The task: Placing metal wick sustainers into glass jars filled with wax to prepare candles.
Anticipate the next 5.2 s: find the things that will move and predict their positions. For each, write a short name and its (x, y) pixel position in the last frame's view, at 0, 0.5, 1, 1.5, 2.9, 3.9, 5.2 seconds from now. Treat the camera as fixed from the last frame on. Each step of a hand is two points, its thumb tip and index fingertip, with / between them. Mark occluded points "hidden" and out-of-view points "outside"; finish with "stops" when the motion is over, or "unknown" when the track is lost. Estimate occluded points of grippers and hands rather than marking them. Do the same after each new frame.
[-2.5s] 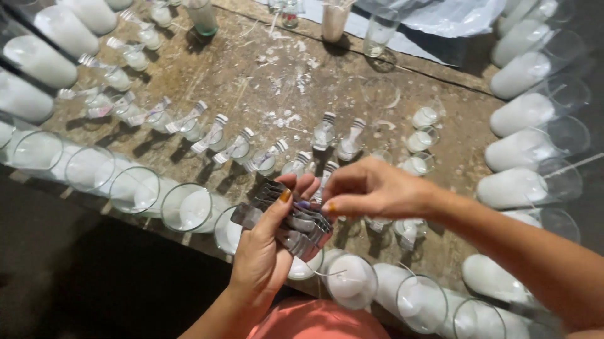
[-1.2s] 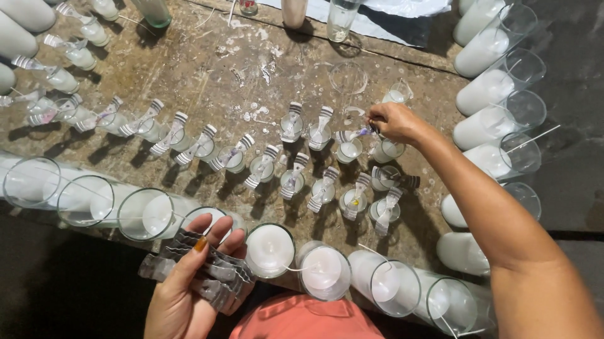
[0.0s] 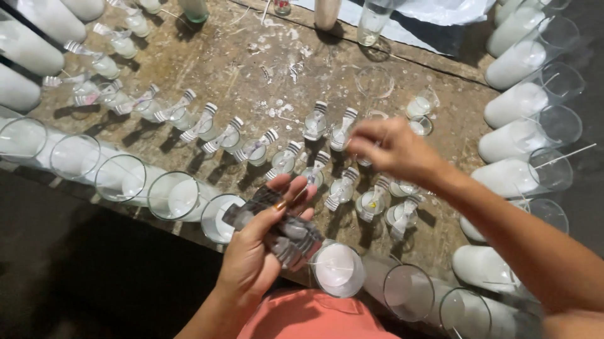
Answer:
stack of metal wick holders: (276, 229) (298, 219) (275, 230) (260, 235) (294, 217) (239, 235) (249, 234)
bow-shaped metal wick holder: hidden (325, 169) (418, 149) (420, 146) (415, 153) stops
left hand: (281, 208)/(287, 179) (307, 199)/(312, 171) (289, 211)/(296, 184) (274, 215)/(281, 190) (305, 201)/(310, 166) (249, 216)/(251, 183) (263, 213)/(269, 182)
right hand: (351, 147)/(350, 154) (351, 183)/(355, 182) (439, 138)/(428, 134) (440, 139)/(439, 139) (340, 207)/(332, 214) (443, 110)/(441, 112) (435, 116)/(443, 114)

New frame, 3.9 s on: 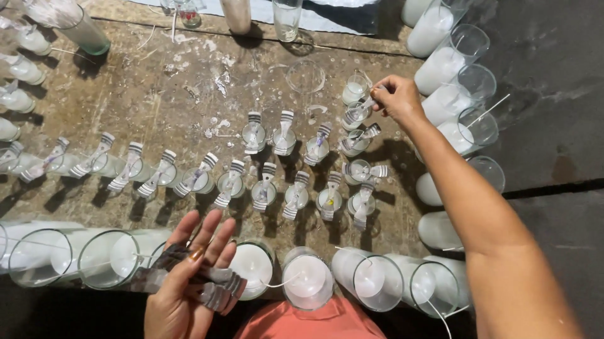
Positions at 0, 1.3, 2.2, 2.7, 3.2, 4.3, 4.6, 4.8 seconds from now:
stack of metal wick holders: (193, 277) (204, 273) (240, 224) (186, 270) (175, 282) (197, 283) (191, 303) (167, 326)
bow-shaped metal wick holder: hidden hidden (264, 174) (360, 65) (358, 72) (353, 86) (351, 91) (351, 91)
left hand: (198, 255)/(195, 217) (212, 247)/(214, 211) (247, 212)/(248, 195) (189, 256)/(192, 220) (177, 268)/(178, 235) (195, 270)/(198, 231) (185, 288)/(194, 248) (168, 310)/(185, 260)
right hand: (375, 90)/(373, 92) (371, 95)/(378, 92) (286, 175)/(284, 177) (379, 65)/(380, 61) (374, 71)/(374, 68) (326, 82)/(321, 68) (253, 273)/(253, 272) (218, 312)/(219, 318)

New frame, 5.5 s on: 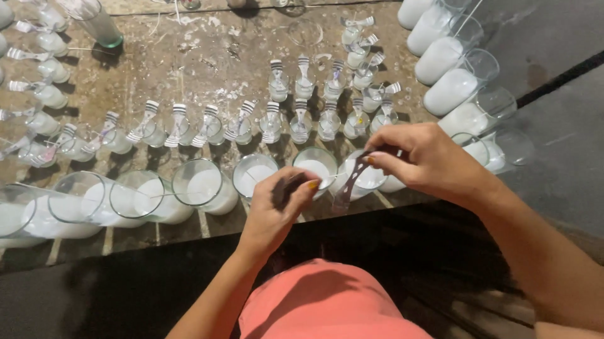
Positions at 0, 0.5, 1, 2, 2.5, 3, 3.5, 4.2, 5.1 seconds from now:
stack of metal wick holders: (289, 188) (304, 231) (269, 265) outside outside outside outside outside outside
bow-shaped metal wick holder: (351, 181) (328, 195) (278, 221) outside outside outside outside outside outside
left hand: (316, 187)/(320, 186) (327, 221)/(329, 224) (286, 247)/(292, 250) outside outside outside outside outside outside
right hand: (368, 160)/(368, 160) (345, 204)/(340, 193) (298, 263)/(288, 244) (102, 201)/(96, 207) unknown

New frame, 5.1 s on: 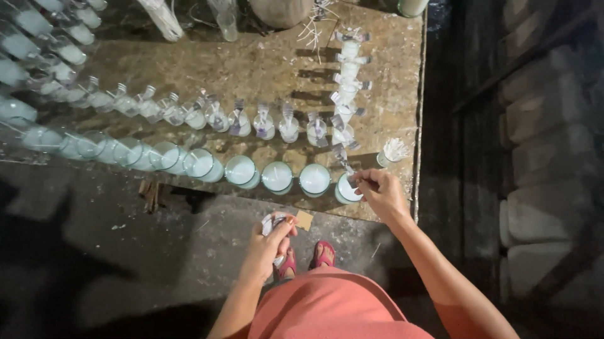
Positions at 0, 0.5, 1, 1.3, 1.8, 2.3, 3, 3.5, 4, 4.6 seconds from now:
stack of metal wick holders: (275, 231) (287, 225) (304, 203) (285, 201) (220, 190) (209, 192) (214, 197) hidden hidden hidden
bow-shaped metal wick holder: (347, 168) (356, 179) (348, 181) stops
bow-shaped metal wick holder: hidden hidden hidden (297, 201) (316, 170) (312, 168) (304, 177) stops
bow-shaped metal wick holder: hidden hidden hidden hidden hidden hidden hidden (244, 187) (281, 176) (280, 181)
left hand: (292, 220)/(296, 220) (306, 214)/(310, 214) (310, 182)/(328, 183) (294, 174)/(317, 167) (232, 164)/(263, 166) (220, 165)/(252, 171) (220, 154)/(255, 164) (245, 145)/(284, 152) (198, 147)/(230, 146) (193, 159)/(224, 164)
right hand: (361, 182)/(354, 176) (364, 200)/(360, 194) (359, 224)/(355, 221) (307, 209)/(302, 217) (322, 191)/(321, 189) (319, 186)/(319, 185) (315, 198)/(321, 198) (256, 199)/(259, 199) (279, 195)/(282, 196) (281, 197)/(279, 200)

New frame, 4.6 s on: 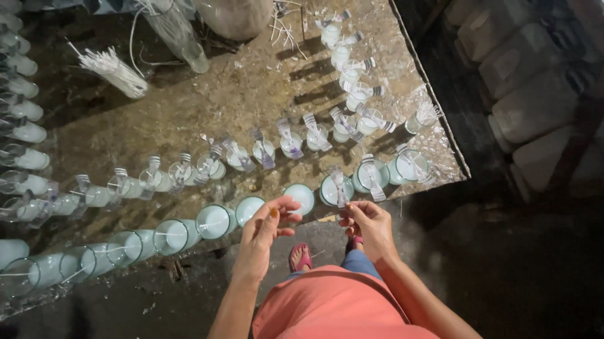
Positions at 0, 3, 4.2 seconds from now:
right hand: (349, 204)/(347, 208) outside outside

